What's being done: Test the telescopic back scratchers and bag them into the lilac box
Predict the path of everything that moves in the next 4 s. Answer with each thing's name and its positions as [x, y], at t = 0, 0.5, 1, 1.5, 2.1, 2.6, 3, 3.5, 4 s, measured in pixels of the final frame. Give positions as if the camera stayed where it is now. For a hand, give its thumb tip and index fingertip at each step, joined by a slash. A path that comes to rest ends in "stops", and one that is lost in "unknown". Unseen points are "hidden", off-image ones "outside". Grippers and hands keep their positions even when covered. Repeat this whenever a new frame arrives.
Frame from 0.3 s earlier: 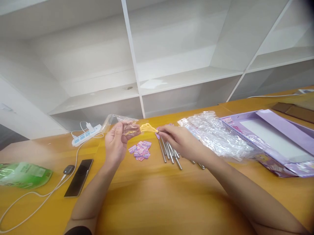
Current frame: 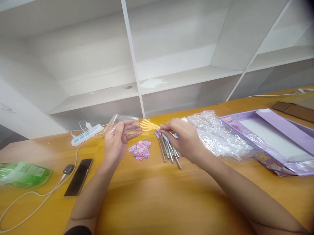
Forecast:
yellow back scratcher: [164, 129] [162, 132] [161, 135] [151, 123] [141, 134] [132, 133] [127, 132] [132, 129] [135, 129]
clear plastic bag: [125, 125] [132, 128] [135, 133] [122, 126] [130, 132] [124, 131] [123, 130] [129, 128] [132, 127]
left hand: [123, 121]/[132, 122] [139, 129]/[140, 127] [147, 135]/[146, 131] [132, 123]/[132, 122] [149, 132]/[152, 133] [146, 132]/[148, 130] [152, 138]/[155, 136] [153, 140]/[156, 140] [155, 140]/[156, 142]
right hand: [162, 131]/[162, 131] [160, 133]/[160, 133] [159, 137]/[161, 134] [170, 124]/[167, 124] [159, 138]/[161, 138] [164, 134]/[159, 137] [159, 150]/[157, 136] [164, 144]/[161, 146] [162, 149]/[159, 147]

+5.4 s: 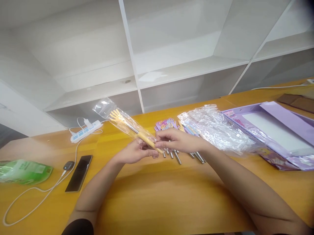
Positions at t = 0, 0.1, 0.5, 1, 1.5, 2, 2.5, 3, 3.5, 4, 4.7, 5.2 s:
yellow back scratcher: [136, 132] [139, 131] [141, 133] [142, 154] [145, 169] [151, 172] [152, 170] [152, 172] [153, 173] [150, 172] stops
clear plastic bag: [129, 125] [132, 124] [135, 127] [141, 150] [144, 165] [150, 168] [152, 167] [152, 169] [153, 170] [151, 167] stops
left hand: [160, 154]/[158, 151] [159, 153]/[160, 153] [153, 148]/[155, 147] [135, 129]/[134, 127] [141, 139]/[141, 134] [148, 141]/[149, 133] [149, 140]/[149, 138] [148, 135]/[150, 134] [152, 144]/[153, 137] [148, 129]/[147, 139] stops
right hand: [154, 146]/[164, 146] [157, 147]/[165, 149] [158, 152]/[163, 154] [151, 179]/[154, 177] [151, 140]/[150, 141] [149, 141]/[147, 142] [156, 129]/[153, 124] [147, 140]/[150, 136] [154, 133]/[154, 133] [158, 126]/[149, 126] [161, 120]/[159, 131] [154, 130]/[153, 132]

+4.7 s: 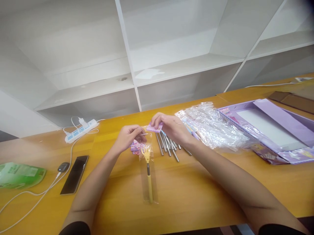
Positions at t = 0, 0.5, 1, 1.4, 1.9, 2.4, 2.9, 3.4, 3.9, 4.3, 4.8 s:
yellow back scratcher: [149, 172] [149, 173] [149, 172] [149, 171] [151, 173] [152, 170] [150, 165] [151, 165] [155, 160] [183, 163] hidden
clear plastic bag: [149, 168] [149, 168] [149, 167] [149, 166] [151, 168] [152, 166] [150, 161] [151, 162] [154, 157] [183, 159] hidden
small pink and purple label card: [155, 128] [155, 127] [146, 126] [143, 127] [144, 138] [149, 136] [146, 133] [148, 133] [146, 130] [176, 124] hidden
left hand: [145, 127]/[144, 136] [145, 128]/[145, 136] [144, 127]/[149, 131] [142, 125]/[147, 131] [143, 126]/[149, 131] [152, 134]/[152, 127] [151, 134]/[151, 134] [150, 131]/[150, 133] [146, 132]/[147, 131] [143, 128]/[141, 120] [145, 133]/[144, 125]
right hand: [159, 118]/[157, 129] [152, 128]/[151, 131] [151, 124]/[148, 126] [148, 128]/[150, 126] [149, 136]/[145, 135] [151, 126]/[150, 126] [151, 132]/[148, 135] [146, 134]/[151, 131] [149, 143]/[155, 144] [181, 159]/[184, 161] [239, 113]/[240, 114]

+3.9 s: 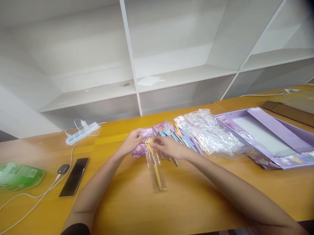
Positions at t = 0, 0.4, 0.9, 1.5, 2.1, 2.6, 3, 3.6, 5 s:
yellow back scratcher: [155, 163] [184, 167] hidden hidden [248, 136] stops
clear plastic bag: [155, 160] [183, 163] hidden hidden [247, 135] stops
small pink and purple label card: [147, 133] [176, 128] hidden hidden hidden hidden hidden hidden hidden
light blue handle grip: [189, 140] [189, 140] [189, 140] [189, 140] [189, 140] [189, 140] [189, 140] [193, 146] [148, 130]
left hand: [147, 136]/[148, 134] [145, 131]/[142, 124] [146, 136]/[145, 129] [145, 138]/[147, 134] [146, 137]/[149, 137] [147, 138]/[149, 138] [148, 138]/[150, 138] [148, 138]/[150, 138] [147, 132]/[147, 137]
right hand: [150, 146]/[155, 148] [180, 162]/[183, 164] [234, 120]/[235, 121] [200, 127]/[206, 132] [169, 136]/[173, 134] [181, 137]/[186, 137] [195, 139]/[194, 140] [186, 143]/[191, 143] [182, 103]/[175, 113]

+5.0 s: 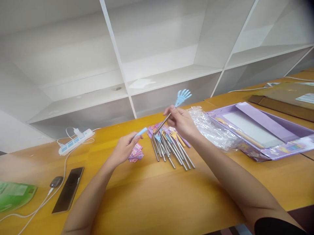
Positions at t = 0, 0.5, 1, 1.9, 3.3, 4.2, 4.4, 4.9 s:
telescopic back scratcher with blue claw: [171, 113] [170, 114] [165, 121] [157, 124] [143, 137] [143, 116] [149, 109] [155, 102]
light blue handle grip: [137, 135] [132, 134] [130, 135] [127, 135] [117, 144] [81, 127] [66, 127] [57, 124]
left hand: [140, 136]/[141, 140] [133, 135]/[139, 131] [130, 136]/[136, 133] [129, 136]/[135, 134] [138, 140]/[136, 140] [99, 125]/[102, 124] [83, 123]/[84, 125] [77, 121]/[70, 120]
right hand: [170, 105]/[166, 115] [173, 106]/[167, 115] [163, 116]/[156, 124] [167, 114]/[163, 117] [150, 136]/[148, 136] [179, 108]/[178, 108] [201, 97]/[203, 97] [218, 85]/[221, 86]

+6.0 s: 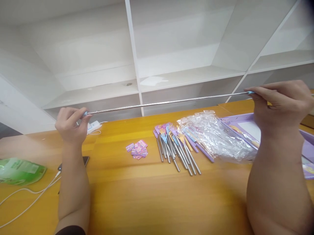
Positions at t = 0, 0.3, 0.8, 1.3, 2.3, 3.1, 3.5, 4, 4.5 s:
telescopic back scratcher with blue claw: [171, 102] [172, 103] [161, 111] [154, 133] [153, 132] [150, 126] [148, 120] [155, 105] [166, 101]
light blue handle grip: [75, 115] [78, 115] [96, 120] [128, 136] [126, 131] [115, 125] [100, 120] [67, 116] [70, 117]
left hand: [91, 112]/[88, 112] [95, 112]/[91, 113] [112, 118]/[111, 117] [143, 132]/[144, 131] [145, 133]/[145, 132] [133, 126]/[134, 125] [119, 120]/[119, 118] [87, 113]/[85, 113] [89, 113]/[87, 113]
right hand: [246, 88]/[245, 90] [244, 88]/[245, 91] [207, 103]/[204, 104] [165, 129]/[162, 133] [159, 134]/[158, 132] [165, 127]/[166, 126] [172, 120]/[174, 119] [214, 96]/[219, 99] [239, 89]/[245, 88]

